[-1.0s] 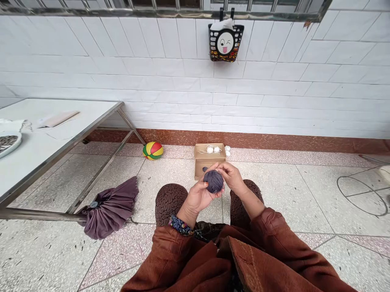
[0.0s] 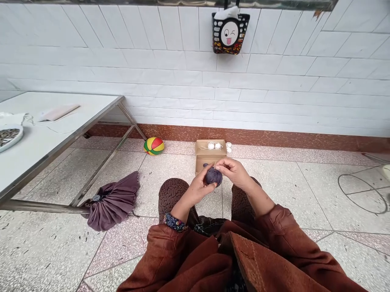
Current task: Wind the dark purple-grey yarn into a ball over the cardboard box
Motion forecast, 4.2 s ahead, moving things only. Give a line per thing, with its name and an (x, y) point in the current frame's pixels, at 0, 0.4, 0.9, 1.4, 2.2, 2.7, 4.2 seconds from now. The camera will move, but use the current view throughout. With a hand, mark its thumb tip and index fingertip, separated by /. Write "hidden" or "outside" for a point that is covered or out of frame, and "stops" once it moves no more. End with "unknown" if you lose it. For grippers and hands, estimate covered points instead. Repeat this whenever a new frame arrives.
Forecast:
large purple-grey yarn ball: (213, 177) (211, 173) (209, 165) (209, 165) (201, 139) (214, 146) (201, 139)
left hand: (216, 183)/(214, 164) (213, 178)/(212, 160) (207, 168)/(208, 161) (213, 172)/(207, 157) (205, 143)/(200, 135) (215, 151)/(212, 135) (204, 141)/(201, 134)
right hand: (216, 167)/(216, 170) (218, 167)/(218, 172) (217, 174)/(216, 178) (214, 158)/(214, 162) (204, 145)/(204, 150) (214, 134)/(214, 139) (206, 150)/(206, 153)

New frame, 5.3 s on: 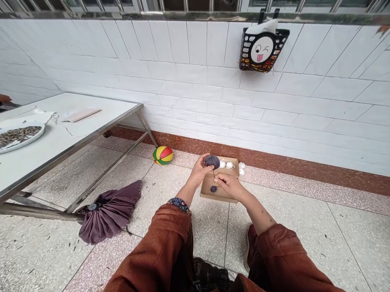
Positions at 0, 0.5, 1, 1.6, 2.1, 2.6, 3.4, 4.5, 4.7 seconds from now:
large purple-grey yarn ball: (212, 162) (228, 173) (207, 154) (228, 179) (216, 159) (229, 177) (215, 159) (219, 166) (228, 177)
left hand: (215, 167)/(211, 154) (225, 178)/(229, 159) (206, 157)/(209, 148) (225, 185)/(231, 162) (218, 163)/(217, 152) (228, 185)/(232, 161) (220, 165)/(216, 152) (222, 173)/(223, 158) (228, 182)/(233, 162)
right hand: (215, 179)/(216, 184) (231, 156)/(231, 161) unknown

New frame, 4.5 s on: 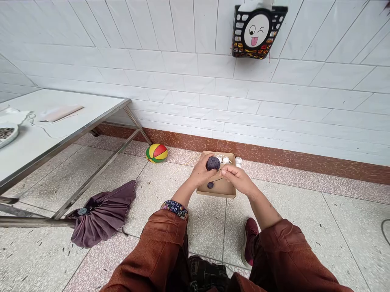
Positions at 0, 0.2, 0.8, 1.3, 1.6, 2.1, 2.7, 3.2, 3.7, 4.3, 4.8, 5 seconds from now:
large purple-grey yarn ball: (213, 164) (222, 176) (214, 162) (208, 159) (223, 174) (220, 165) (221, 171) (215, 161) (214, 165) (211, 158) (210, 160) (219, 170)
small purple-grey yarn ball: (210, 185) (210, 185) (210, 185) (210, 185) (210, 185) (210, 185) (212, 183) (214, 182) (213, 176) (215, 178) stops
left hand: (216, 171)/(216, 155) (222, 182)/(227, 160) (210, 166)/(218, 151) (212, 161)/(209, 153) (224, 183)/(227, 168) (219, 172)/(220, 157) (223, 178)/(223, 165) (216, 166)/(216, 156) (217, 171)/(216, 158) (211, 163)/(212, 152) (212, 164)/(210, 153) (220, 177)/(220, 156)
right hand: (222, 170)/(220, 177) (230, 160)/(228, 166) (224, 164)/(224, 169) (218, 173)/(218, 177) unknown

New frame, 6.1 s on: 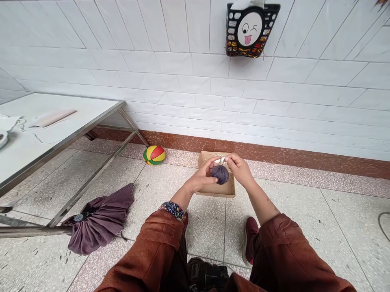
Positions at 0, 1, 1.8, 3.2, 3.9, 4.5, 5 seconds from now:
large purple-grey yarn ball: (220, 174) (216, 165) (217, 167) (215, 170) (214, 163) (216, 170) (216, 167)
left hand: (219, 181)/(221, 158) (214, 170)/(216, 152) (215, 172)/(217, 153) (219, 177)/(217, 159) (214, 169)/(215, 157) (218, 177)/(219, 162) (214, 171)/(220, 157)
right hand: (226, 158)/(225, 163) (221, 166)/(222, 171) (224, 163)/(224, 168) (221, 170)/(219, 174) (221, 169)/(220, 173) (223, 165)/(222, 169) (224, 168)/(223, 171)

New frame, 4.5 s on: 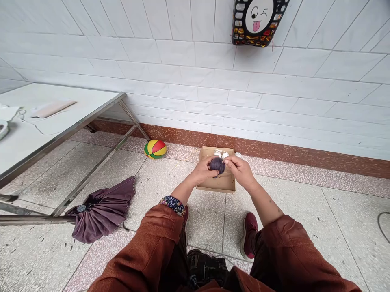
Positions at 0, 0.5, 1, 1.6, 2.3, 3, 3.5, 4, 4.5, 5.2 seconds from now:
large purple-grey yarn ball: (217, 165) (218, 163) (209, 158) (223, 166) (225, 171) (212, 159) (226, 171) (214, 160) (227, 176) (214, 162)
small purple-grey yarn ball: (215, 176) (215, 174) (214, 176) hidden hidden (219, 179) (228, 184) (228, 185) (227, 183) (225, 181)
left hand: (219, 173)/(220, 158) (216, 167)/(221, 152) (213, 161)/(209, 152) (221, 168)/(226, 156) (225, 175)/(228, 157) (217, 163)/(212, 151) (224, 177)/(228, 159) (218, 166)/(216, 152) (226, 182)/(231, 163) (218, 168)/(217, 154)
right hand: (225, 161)/(223, 165) (226, 164)/(224, 167) (215, 175)/(214, 178) (226, 162)/(224, 166) (229, 159)/(229, 163) (218, 175)/(218, 178) (229, 160)/(229, 165) (218, 174)/(218, 178) (228, 161)/(228, 165) (219, 173)/(218, 176)

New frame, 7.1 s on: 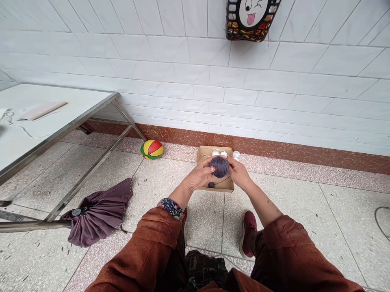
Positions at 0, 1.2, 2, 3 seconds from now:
large purple-grey yarn ball: (219, 167) (212, 160) (219, 170) (219, 170)
left hand: (217, 169)/(223, 158) (212, 162)/(214, 151) (216, 171)/(224, 156) (217, 164)/(225, 159)
right hand: (224, 164)/(221, 167) (217, 171)/(215, 173) (225, 164)/(224, 168) (224, 164)/(223, 168)

